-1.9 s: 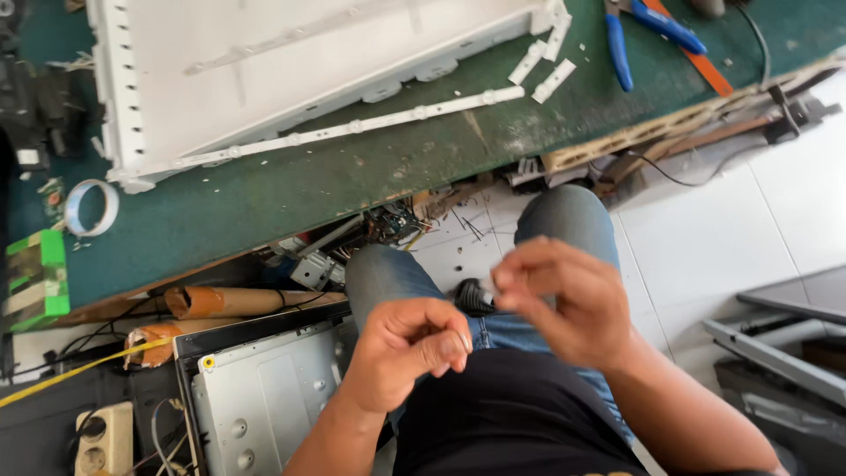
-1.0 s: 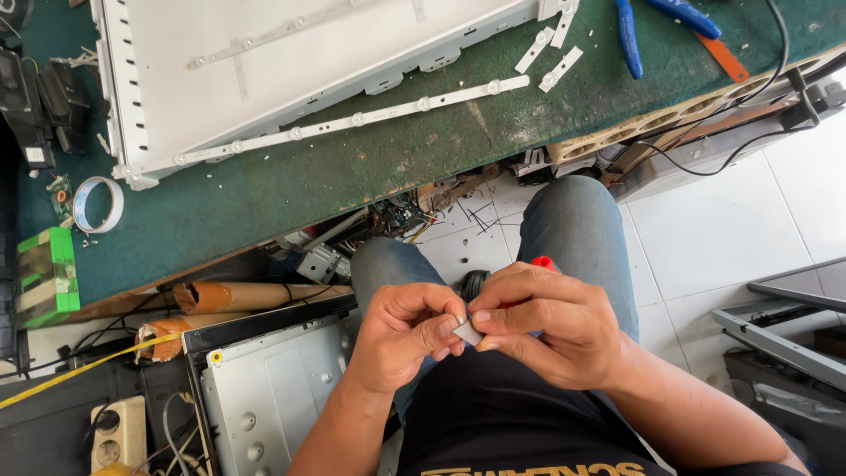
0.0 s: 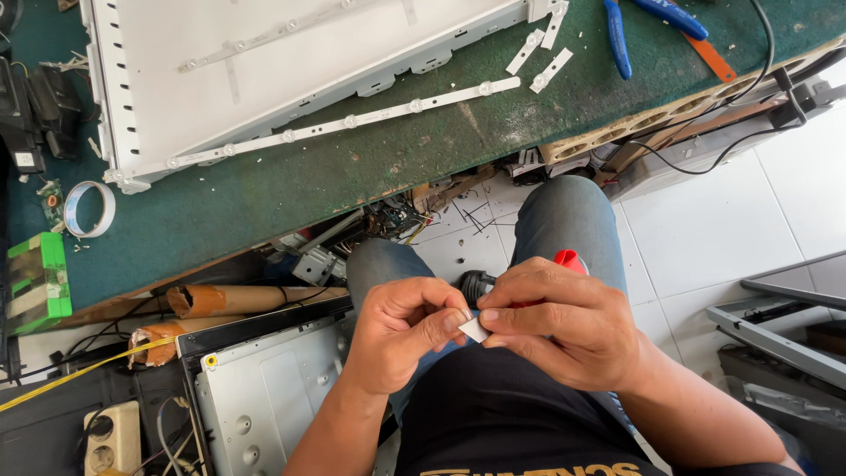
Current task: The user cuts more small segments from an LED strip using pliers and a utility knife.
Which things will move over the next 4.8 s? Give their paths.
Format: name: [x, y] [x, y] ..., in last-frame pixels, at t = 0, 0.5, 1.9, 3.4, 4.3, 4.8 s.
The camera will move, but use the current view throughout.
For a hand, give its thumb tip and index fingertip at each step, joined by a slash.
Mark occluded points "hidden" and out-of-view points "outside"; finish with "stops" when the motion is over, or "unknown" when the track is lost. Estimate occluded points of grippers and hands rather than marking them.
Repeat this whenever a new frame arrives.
long white LED strip: [473, 329] [483, 314] [488, 304] [497, 315] [446, 255] [506, 301]
red utility knife: [555, 271] [566, 263] [576, 279] [605, 274] [561, 306] [575, 304]
left hand: [461, 317]/[462, 325] [465, 310]/[466, 322] [480, 312]/[468, 296] [492, 327]/[481, 313] [441, 267]/[453, 237] [540, 344]/[532, 281]
right hand: [490, 337]/[489, 321] [502, 327]/[499, 305] [503, 316]/[505, 299] [522, 332]/[519, 310] [543, 271]/[533, 256] [556, 254]/[561, 271]

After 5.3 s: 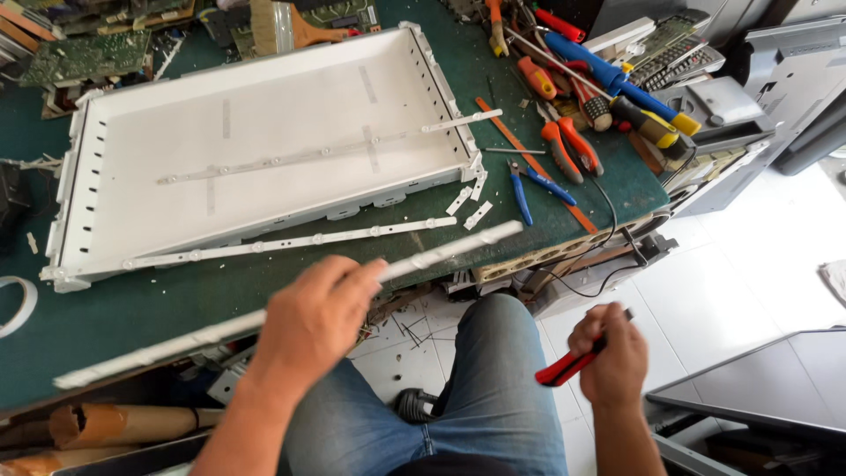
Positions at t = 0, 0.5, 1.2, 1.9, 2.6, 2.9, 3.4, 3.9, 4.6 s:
long white LED strip: [297, 307] [258, 262] [218, 272] stops
red utility knife: [579, 357] [523, 363] [512, 285] [495, 163] stops
short white LED strip offcuts: [472, 201] [472, 201] [472, 201] [482, 216] [509, 200] [516, 178] [490, 154] [505, 174] [398, 367]
left hand: [369, 281]/[379, 262] [322, 247]/[336, 231] [323, 250]/[323, 238] [320, 246]/[316, 238] [321, 248]/[318, 237] [319, 245]/[318, 235] [315, 249]/[314, 240] [309, 248]/[292, 230] [358, 356]/[392, 335]
right hand: [613, 305]/[590, 318] [506, 375]/[509, 372] [492, 203]/[485, 187] [488, 219]/[477, 194] [503, 218]/[516, 198] [511, 195]/[518, 172] [484, 183]/[500, 176] [503, 196]/[517, 179] [415, 380]/[410, 364]

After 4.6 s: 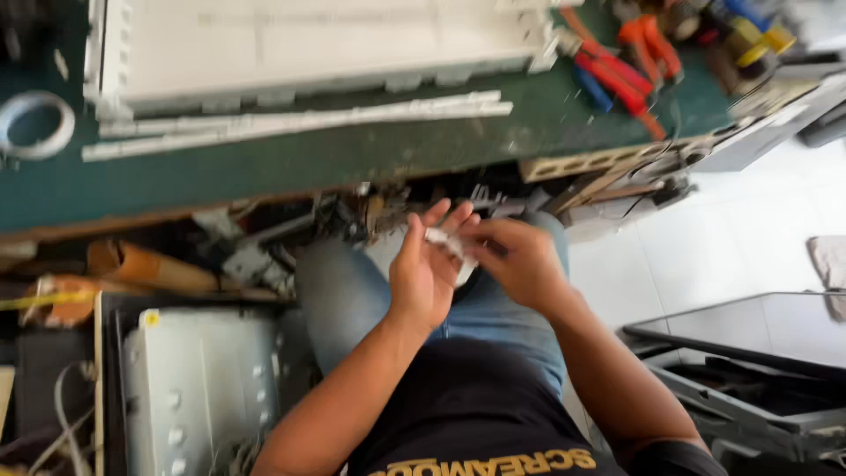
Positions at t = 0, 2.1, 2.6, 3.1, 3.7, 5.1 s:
short white LED strip offcuts: [447, 242] [209, 233] [87, 177] outside stops
left hand: [414, 222]/[447, 210] [257, 235]/[248, 235] outside outside [292, 148]/[292, 110] [338, 284]/[332, 294]

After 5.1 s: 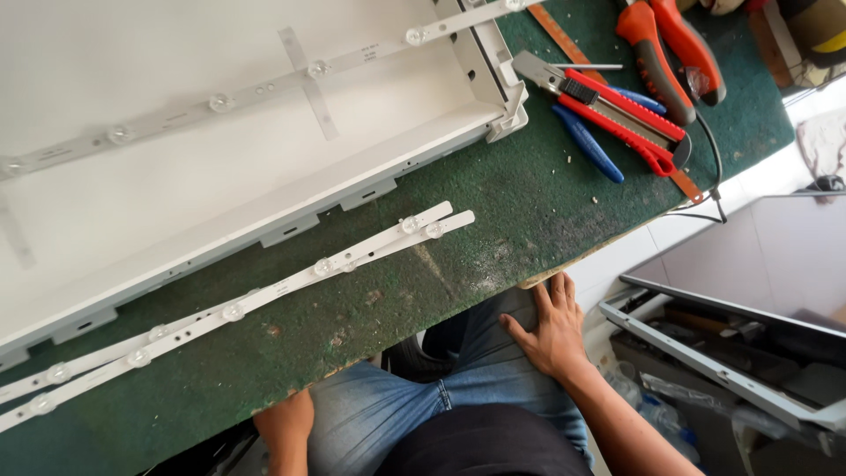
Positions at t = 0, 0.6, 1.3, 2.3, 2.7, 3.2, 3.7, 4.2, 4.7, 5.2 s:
long white LED strip: [139, 357] [139, 357] [139, 357] [152, 434] [185, 374] [211, 372] [216, 371] [210, 389] stops
long white LED strip: [159, 335] [159, 335] [159, 335] [129, 448] [184, 322] [174, 324] stops
long white LED strip: [222, 103] [222, 103] [222, 103] [222, 103] [222, 103] [222, 103] [222, 103] [222, 103] [244, 178] [243, 416]
left hand: [299, 376]/[297, 384] [316, 400]/[280, 456] [343, 474]/[312, 424] outside/[109, 439] outside/[122, 412] [91, 431]/[76, 422] [114, 425]/[89, 419] outside outside outside
right hand: [503, 318]/[525, 276] [498, 325]/[527, 268] [297, 306]/[254, 269] [336, 369]/[299, 367] [330, 277]/[301, 279] [352, 322]/[321, 316] [599, 200]/[602, 207] [398, 125]/[390, 107] [367, 164]/[336, 151] [362, 354]/[337, 348]

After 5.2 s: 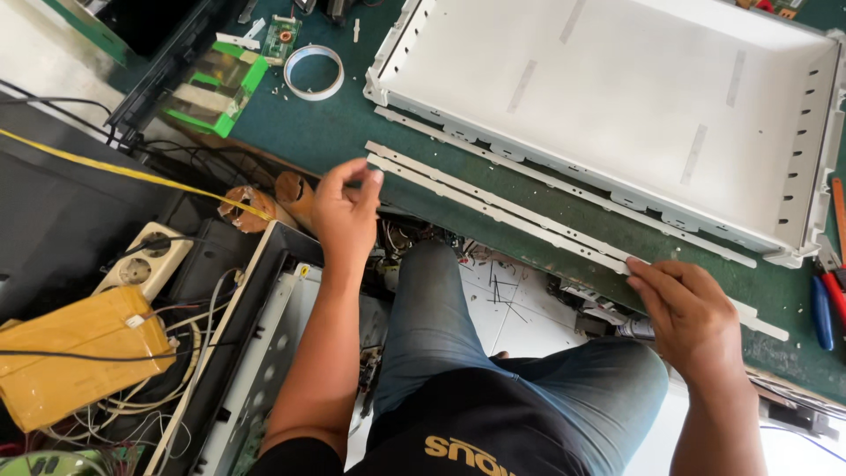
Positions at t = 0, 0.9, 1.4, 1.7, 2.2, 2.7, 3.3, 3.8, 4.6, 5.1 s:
long white LED strip: [568, 245] [575, 242] [707, 319] [536, 228] [513, 236] [518, 237] [493, 222] [505, 232] [505, 232] [487, 223]
red utility knife: [834, 288] [834, 288] [834, 288] [834, 288] [834, 288] [834, 288] outside [681, 388] [692, 422] [760, 391]
left hand: [374, 176]/[364, 162] [343, 102]/[353, 87] [528, 328]/[560, 258] [533, 257]/[547, 247] [482, 231]/[488, 219] [423, 200]/[415, 218] [496, 225]/[497, 219] [604, 331]/[608, 293] [642, 291]/[662, 287] [643, 283]/[647, 276]
right hand: [634, 280]/[632, 263] [636, 271]/[632, 261] [742, 332]/[757, 313] outside [661, 316]/[655, 307] [671, 294]/[668, 283] [836, 300]/outside [703, 386]/[670, 375] [677, 415]/[685, 388] [742, 361]/[751, 354]

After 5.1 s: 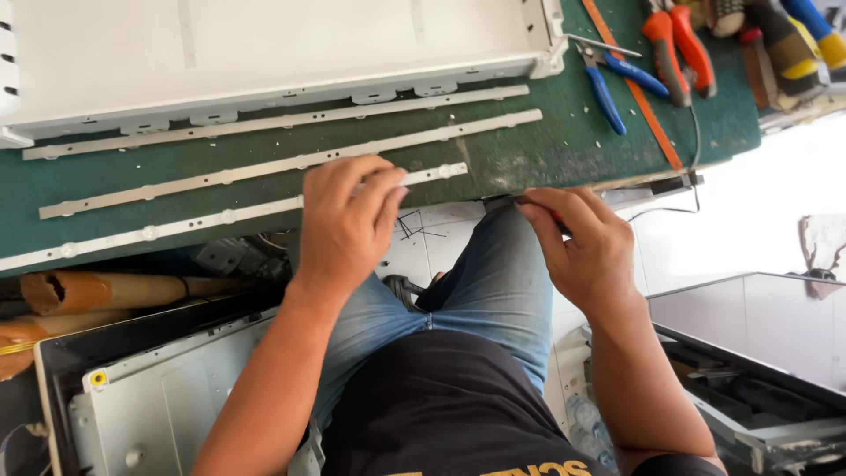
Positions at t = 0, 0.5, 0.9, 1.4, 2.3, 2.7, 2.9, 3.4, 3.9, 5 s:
long white LED strip: [211, 219] [233, 204] stops
red utility knife: [555, 219] [468, 101] [480, 97] [476, 99] [475, 107] [472, 104] [472, 105] [469, 103] stops
left hand: [402, 183]/[403, 173] [421, 161]/[415, 166] [417, 156]/[416, 162] [414, 154]/[414, 168] stops
right hand: [526, 202]/[530, 191] [487, 165]/[479, 166] [481, 165]/[475, 167] [473, 159]/[475, 166] stops

